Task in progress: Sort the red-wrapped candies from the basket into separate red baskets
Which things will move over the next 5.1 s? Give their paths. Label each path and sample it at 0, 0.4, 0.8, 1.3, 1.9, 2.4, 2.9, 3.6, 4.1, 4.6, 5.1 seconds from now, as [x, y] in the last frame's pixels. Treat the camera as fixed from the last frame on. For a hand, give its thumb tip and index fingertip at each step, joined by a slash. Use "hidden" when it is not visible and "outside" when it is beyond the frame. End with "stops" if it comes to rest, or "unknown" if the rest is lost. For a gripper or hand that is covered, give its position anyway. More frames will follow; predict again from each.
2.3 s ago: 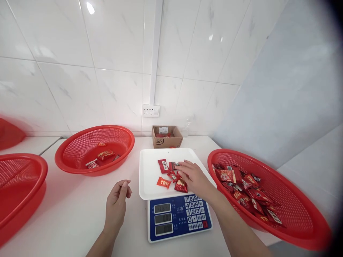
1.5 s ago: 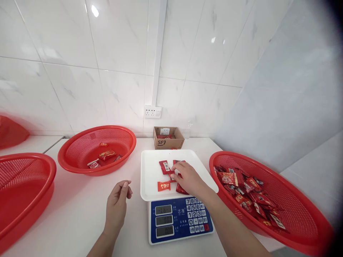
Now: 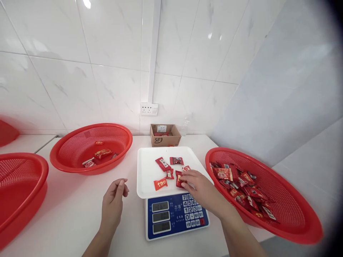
orange-red candy with yellow lettering: [160, 184] [160, 184] [164, 183] [164, 184] [164, 184] [164, 184] [164, 184] [164, 184] [164, 184] [161, 173] [164, 174]
right hand: [181, 183]/[174, 179] [175, 182]/[168, 178] [169, 183]/[163, 179] [160, 174]/[159, 164] [178, 164]/[173, 163] [185, 178]/[180, 173] [189, 169]/[182, 166] [165, 167]/[160, 168] [172, 180]/[166, 179] [163, 169]/[165, 172] [177, 177]/[173, 175]

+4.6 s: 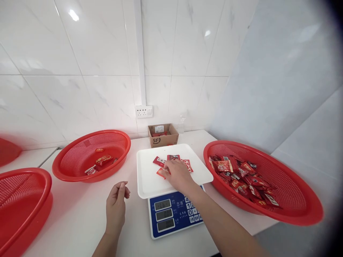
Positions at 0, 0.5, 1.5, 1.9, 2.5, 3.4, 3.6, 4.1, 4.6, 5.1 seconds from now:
red and white patterned candy: [188, 166] [188, 166] [185, 158] [182, 164] [187, 163] [173, 166] [175, 170] hidden hidden hidden
left hand: [124, 183]/[127, 184] [125, 183]/[128, 184] [124, 183]/[128, 184] [124, 183]/[128, 184] [124, 184]/[128, 184] [142, 175]/[141, 173] [175, 171]/[177, 164] [183, 177]/[178, 162] [185, 165]/[179, 157] [188, 171]/[181, 159]
right hand: [162, 169]/[165, 171] [176, 175]/[173, 173] [185, 167]/[181, 161] [184, 166]/[180, 162] [188, 165]/[182, 157] [232, 186]/[227, 181] [227, 188]/[222, 181] stops

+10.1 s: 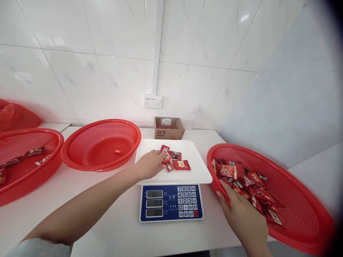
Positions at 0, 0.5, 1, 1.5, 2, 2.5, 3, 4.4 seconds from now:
red candy with white label: [164, 150] [164, 150] [164, 150] [164, 150] [166, 149] [145, 142] [108, 154] [108, 154]
dark red candy with black picture: [175, 155] [175, 155] [175, 155] [175, 155] [175, 155] [175, 155] [176, 155] [124, 141]
red and white patterned candy: [166, 158] [143, 153] [117, 146] stops
left hand: [163, 164]/[165, 159] [137, 149]/[140, 145] [168, 170]/[172, 171] [136, 147]/[143, 148] [168, 154]/[165, 149] [144, 143]/[148, 143] [169, 155]/[173, 152] [171, 165]/[178, 162]

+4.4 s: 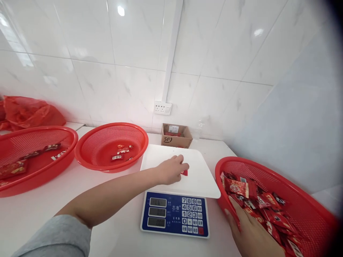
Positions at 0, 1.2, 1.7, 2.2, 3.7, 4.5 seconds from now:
red candy with gold emblem: [184, 171] [123, 152] stops
red candy packet with gold character: hidden hidden hidden [245, 176] [166, 173] [166, 173]
right hand: [230, 211]/[231, 199] [244, 220]/[224, 198] [237, 212]/[230, 190] [238, 172]/[239, 170] [266, 229]/[265, 202] [252, 195]/[247, 191]

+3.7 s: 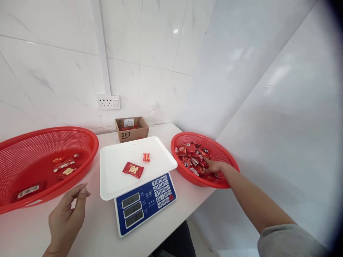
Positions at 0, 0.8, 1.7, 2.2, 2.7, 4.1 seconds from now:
red candy packet with round logo: hidden [195, 149] [131, 157] stops
red candy packet with gold lettering: hidden hidden [148, 158] [139, 175] [143, 175] [147, 162]
right hand: [203, 172]/[200, 156] [194, 156]/[191, 154] [149, 160]/[148, 158] [138, 163]/[133, 156] [141, 180]/[139, 175] [175, 151]/[173, 142]

